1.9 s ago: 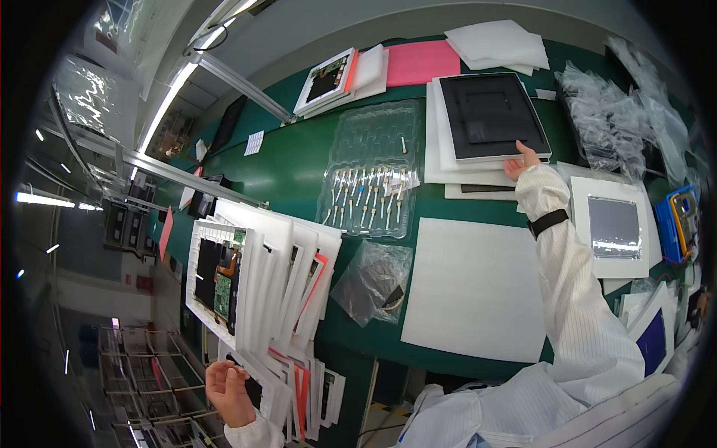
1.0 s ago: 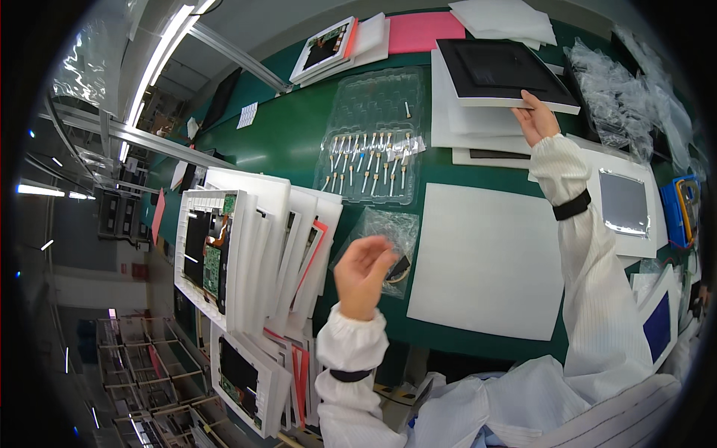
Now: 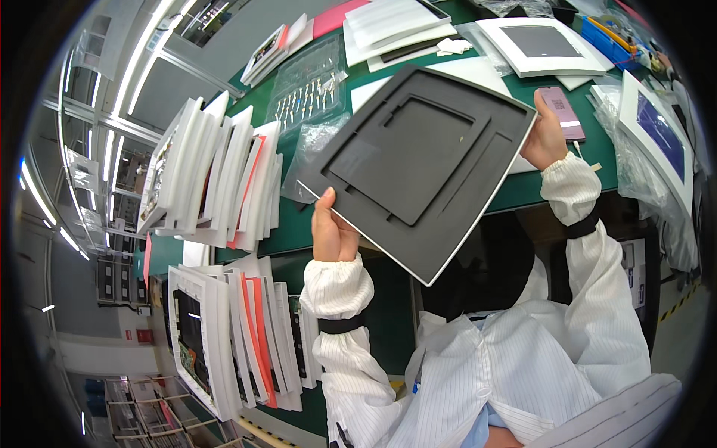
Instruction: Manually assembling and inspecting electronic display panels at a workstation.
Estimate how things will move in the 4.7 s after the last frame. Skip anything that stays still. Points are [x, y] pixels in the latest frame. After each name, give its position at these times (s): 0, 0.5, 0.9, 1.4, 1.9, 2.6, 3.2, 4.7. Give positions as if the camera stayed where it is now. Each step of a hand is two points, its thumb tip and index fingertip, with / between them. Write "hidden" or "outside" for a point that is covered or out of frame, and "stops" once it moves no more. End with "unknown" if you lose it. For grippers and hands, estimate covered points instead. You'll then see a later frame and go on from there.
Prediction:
white-framed display panel with black back: [417, 166] [444, 139] [448, 140] [456, 142] [452, 141] [451, 139] hidden [452, 138]
small black cover plate: [342, 158] [342, 158] [342, 158] [342, 158] [342, 158] [342, 158] [343, 158] [292, 141]
left hand: [327, 188]/[338, 179] [370, 130]/[374, 129] [369, 147]/[362, 140] [402, 210]/[371, 180] [393, 212]/[370, 182] [398, 207]/[377, 184] [359, 158]/[331, 149] [293, 152]/[283, 153]
right hand: [532, 95]/[505, 101] [539, 137]/[525, 129] [533, 144]/[525, 139] [532, 143]/[526, 137] [514, 187]/[530, 139] [522, 183]/[533, 140] unknown

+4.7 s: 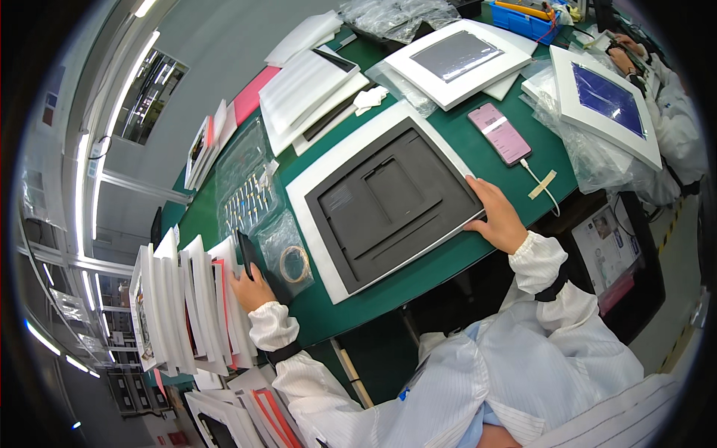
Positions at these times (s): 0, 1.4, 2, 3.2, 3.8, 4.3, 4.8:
white-framed display panel with black back: [392, 204] [392, 204] [392, 204] [392, 204] [388, 203] [372, 190] [282, 227]
small black cover plate: [247, 255] [395, 189] [399, 189] [403, 190] [399, 187] [373, 178] hidden
left hand: [251, 266]/[243, 268] [302, 312]/[286, 295] [298, 313]/[279, 290] [381, 216]/[362, 191] [337, 241]/[322, 243] [329, 239]/[326, 242] [266, 259]/[247, 235]
right hand: [468, 226]/[470, 178] [387, 162]/[369, 157] [392, 173]/[379, 161] [423, 185]/[408, 161] [462, 190]/[472, 186] [431, 159]/[430, 129] [280, 177]/[272, 165]

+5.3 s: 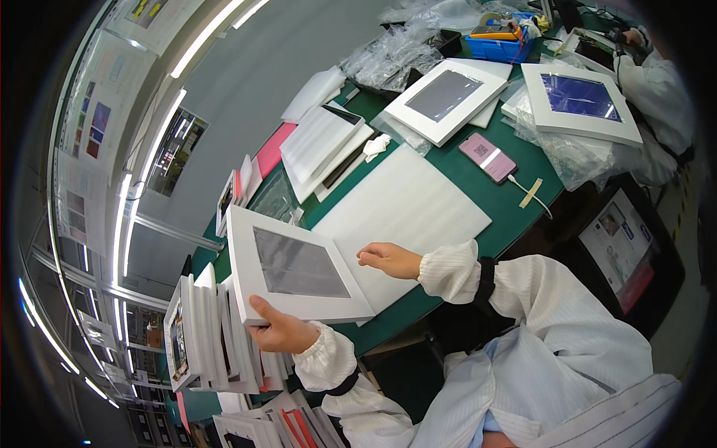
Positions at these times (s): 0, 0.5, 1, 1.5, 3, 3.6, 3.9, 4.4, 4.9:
white-framed display panel with black back: [297, 265] [314, 237] [384, 222] [384, 227] stops
left hand: [252, 296]/[259, 300] [246, 312]/[252, 300] [353, 289]/[354, 290] [354, 291]/[357, 299] [486, 305]/[488, 303] [483, 303]/[488, 300] [481, 303]/[488, 299] stops
right hand: [360, 255]/[359, 258] [386, 215]/[384, 222] [423, 179]/[431, 184] [429, 186]/[435, 187] [480, 225]/[481, 220] stops

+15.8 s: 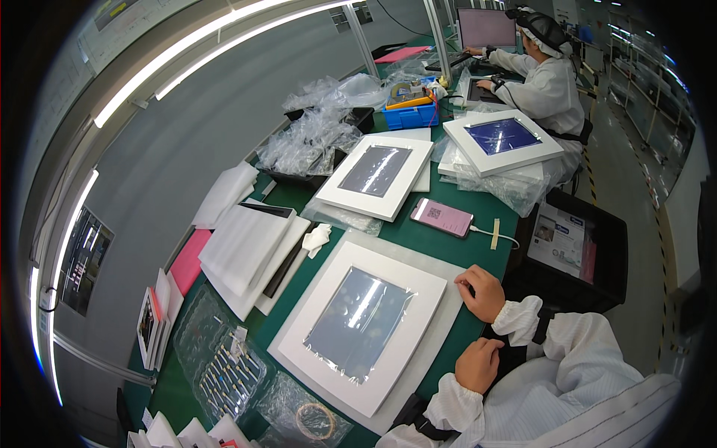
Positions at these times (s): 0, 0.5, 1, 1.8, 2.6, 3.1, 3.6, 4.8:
right hand: [463, 284]/[462, 283] [463, 285]/[462, 282] [463, 285]/[462, 282] [463, 285]/[463, 283] [464, 284]/[463, 282] [464, 285]/[463, 283] [464, 282]/[462, 278] [384, 135]/[384, 133]

